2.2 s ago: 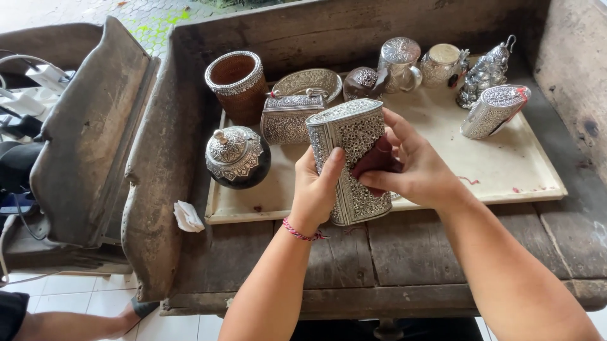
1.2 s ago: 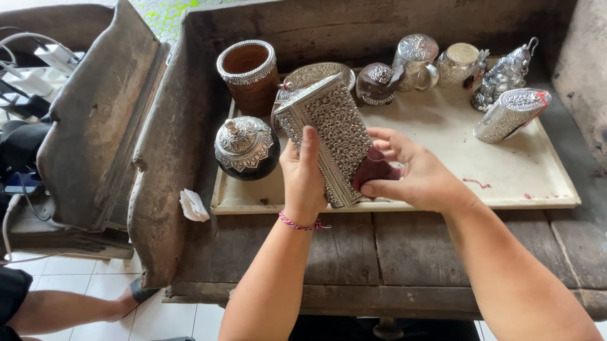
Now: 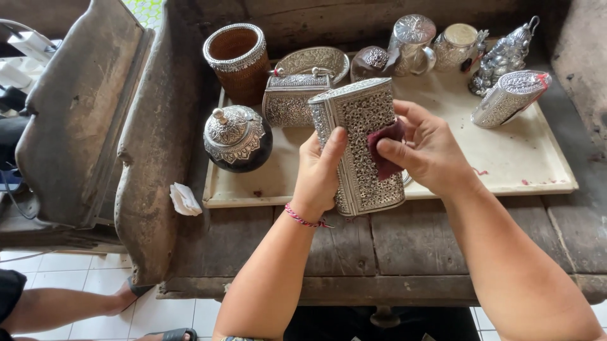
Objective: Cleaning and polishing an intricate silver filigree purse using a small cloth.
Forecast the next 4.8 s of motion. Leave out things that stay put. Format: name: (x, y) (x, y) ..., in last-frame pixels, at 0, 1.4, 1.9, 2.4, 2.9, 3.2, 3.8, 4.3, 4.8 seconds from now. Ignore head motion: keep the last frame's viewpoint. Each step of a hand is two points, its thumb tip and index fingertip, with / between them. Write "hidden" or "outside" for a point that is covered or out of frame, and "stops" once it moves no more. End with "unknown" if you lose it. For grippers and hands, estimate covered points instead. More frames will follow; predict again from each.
silver filigree clutch purse: (358, 146) (371, 163) (377, 159) (364, 149) (343, 138) (347, 139) (332, 131) (331, 130) (319, 124)
small maroon polishing cloth: (385, 149) (411, 131) (401, 141) (384, 152) (381, 152) (372, 160) (375, 165) (395, 142) (417, 117)
left hand: (336, 131)/(340, 137) (372, 142)/(370, 145) (381, 144)/(377, 145) (360, 128)/(359, 135) (330, 119)/(338, 121) (335, 124)/(343, 125) (315, 114)/(325, 114) (299, 119)/(312, 128) (289, 120)/(305, 124)
right hand: (374, 144)/(375, 100) (413, 128)/(405, 92) (383, 155)/(395, 88) (360, 178)/(368, 113) (372, 182)/(400, 84) (349, 195)/(376, 88) (368, 195)/(386, 93) (345, 182)/(341, 106) (411, 120)/(412, 105)

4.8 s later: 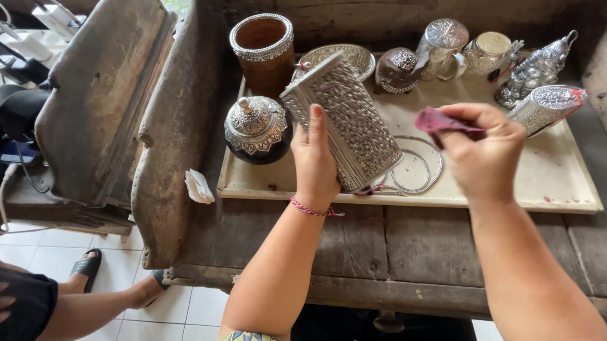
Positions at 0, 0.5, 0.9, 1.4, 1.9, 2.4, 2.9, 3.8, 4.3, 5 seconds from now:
silver filigree clutch purse: (341, 123) (364, 134) (370, 139) (394, 153) (408, 161) (407, 159) (406, 162) (356, 130) stops
small maroon polishing cloth: (442, 124) (386, 156) (393, 155) (410, 154) (427, 140) (428, 143) (431, 146) (390, 166) (388, 173) (379, 176)
left hand: (312, 117)/(327, 123) (349, 117)/(356, 110) (359, 117)/(367, 119) (390, 139)/(389, 141) (418, 160)/(405, 148) (414, 160)/(401, 143) (415, 160)/(400, 148) (338, 115)/(345, 129) (328, 126)/(335, 124) (330, 116)/(339, 118)
right hand: (435, 126)/(438, 111) (379, 165)/(403, 114) (387, 161)/(405, 104) (390, 162)/(417, 95) (414, 145)/(445, 84) (417, 145)/(437, 82) (419, 150)/(440, 83) (374, 181)/(387, 112) (377, 191)/(383, 117) (364, 193)/(390, 98)

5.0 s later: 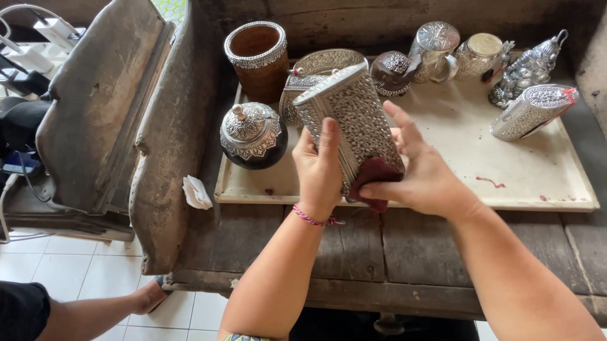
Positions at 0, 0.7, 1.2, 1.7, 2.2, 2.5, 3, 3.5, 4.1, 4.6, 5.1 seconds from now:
silver filigree clutch purse: (350, 131) (355, 134) (347, 132) (370, 148) (370, 150) (382, 158) (384, 165) (373, 159) (370, 148) (352, 140) (361, 146)
small maroon polishing cloth: (375, 178) (384, 166) (391, 162) (406, 164) (404, 165) (409, 149) (432, 135) (405, 150) (393, 164) (391, 179) (394, 187)
left hand: (325, 120)/(334, 121) (334, 125)/(341, 135) (326, 121)/(321, 147) (342, 130)/(348, 142) (345, 132)/(351, 142) (370, 139)/(374, 142) (369, 140)/(374, 145) (345, 130)/(355, 140) (347, 118)/(366, 121) (354, 114)/(354, 119) (352, 112)/(350, 118)
right hand: (360, 196)/(385, 100) (369, 177)/(395, 101) (385, 171)/(394, 110) (399, 178)/(393, 115) (395, 168)/(401, 115) (405, 144)/(406, 104) (434, 123)/(420, 97) (412, 154)/(415, 108) (394, 161)/(400, 112) (386, 195)/(382, 119) (385, 212)/(384, 110)

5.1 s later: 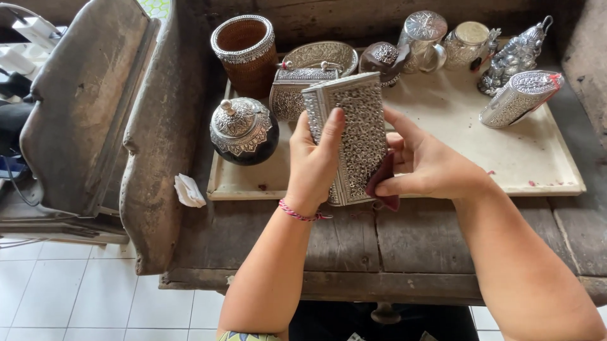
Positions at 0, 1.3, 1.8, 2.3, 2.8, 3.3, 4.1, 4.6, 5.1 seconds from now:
silver filigree clutch purse: (349, 139) (355, 142) (358, 144) (366, 147) (376, 152) (385, 163) (380, 162) (362, 142) (348, 132)
small maroon polishing cloth: (383, 179) (386, 167) (393, 165) (392, 156) (402, 149) (430, 139) (407, 130) (382, 151) (371, 159)
left hand: (338, 105)/(337, 111) (348, 111)/(344, 112) (344, 115)/(344, 110) (354, 122)/(353, 112) (362, 134)/(360, 118) (380, 146)/(373, 127) (379, 140)/(370, 125) (349, 117)/(346, 115) (332, 119)/(326, 115)
right hand: (375, 204)/(371, 103) (383, 175)/(373, 110) (392, 169)/(383, 106) (385, 159)/(381, 107) (393, 139)/(390, 110) (425, 136)/(408, 99) (393, 127)/(395, 90) (361, 156)/(379, 92) (349, 169)/(381, 92)

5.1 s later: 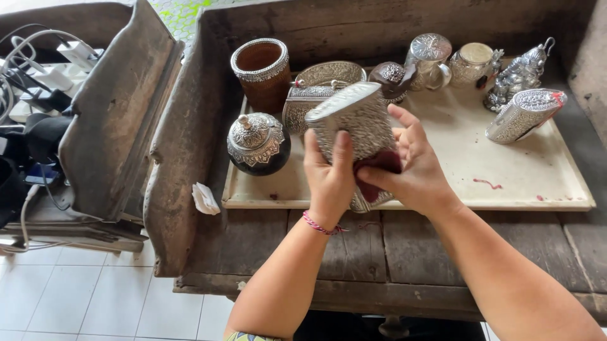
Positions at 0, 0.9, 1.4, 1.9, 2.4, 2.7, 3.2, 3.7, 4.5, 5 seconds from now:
silver filigree clutch purse: (357, 145) (362, 142) (357, 153) (327, 143) (378, 169) (367, 171) (361, 168) (373, 152) (339, 136) (365, 150)
small maroon polishing cloth: (378, 170) (393, 156) (380, 141) (370, 183) (401, 144) (389, 178) (378, 169) (388, 161) (365, 162) (378, 186)
left hand: (342, 132)/(336, 129) (318, 142)/(320, 124) (368, 156)/(318, 108) (310, 132)/(292, 101) (383, 181)/(356, 109) (358, 161)/(360, 112) (357, 158)/(362, 117) (343, 145)/(366, 137) (320, 142)/(330, 126) (364, 151)/(357, 121)
right hand: (358, 179)/(388, 108) (392, 159)/(393, 121) (379, 144)/(383, 132) (357, 197)/(361, 136) (389, 147)/(399, 113) (377, 194)/(385, 107) (372, 186)/(386, 114) (369, 166)/(398, 100) (362, 173)/(373, 166) (365, 174)/(402, 125)

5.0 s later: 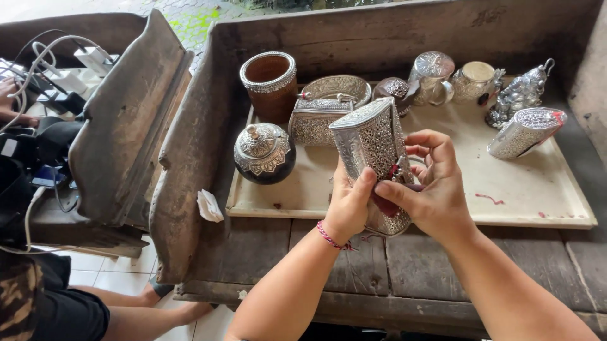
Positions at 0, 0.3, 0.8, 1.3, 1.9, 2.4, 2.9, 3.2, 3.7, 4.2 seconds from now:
silver filigree clutch purse: (373, 165) (354, 155) (355, 155) (353, 155) (371, 163) (341, 151) (385, 179) (378, 177) (397, 189) (397, 193)
small maroon polishing cloth: (385, 201) (392, 199) (396, 200) (399, 207) (391, 212) (398, 184) (402, 163) (400, 182) (421, 175) (427, 171)
left hand: (372, 166)/(365, 137) (348, 159)/(354, 138) (333, 154)/(349, 199) (327, 154)/(329, 204) (353, 155)/(377, 138) (305, 147)/(355, 127) (385, 192)/(391, 153) (373, 185)/(389, 152) (399, 201)/(406, 164) (408, 200)/(409, 163)
right hand: (372, 189)/(409, 142) (380, 199)/(404, 132) (387, 202)/(401, 132) (390, 213)/(404, 122) (373, 222)/(402, 118) (410, 190)/(421, 186) (407, 158)/(425, 162) (397, 179)/(418, 138) (418, 169)/(440, 117) (423, 162)/(431, 126)

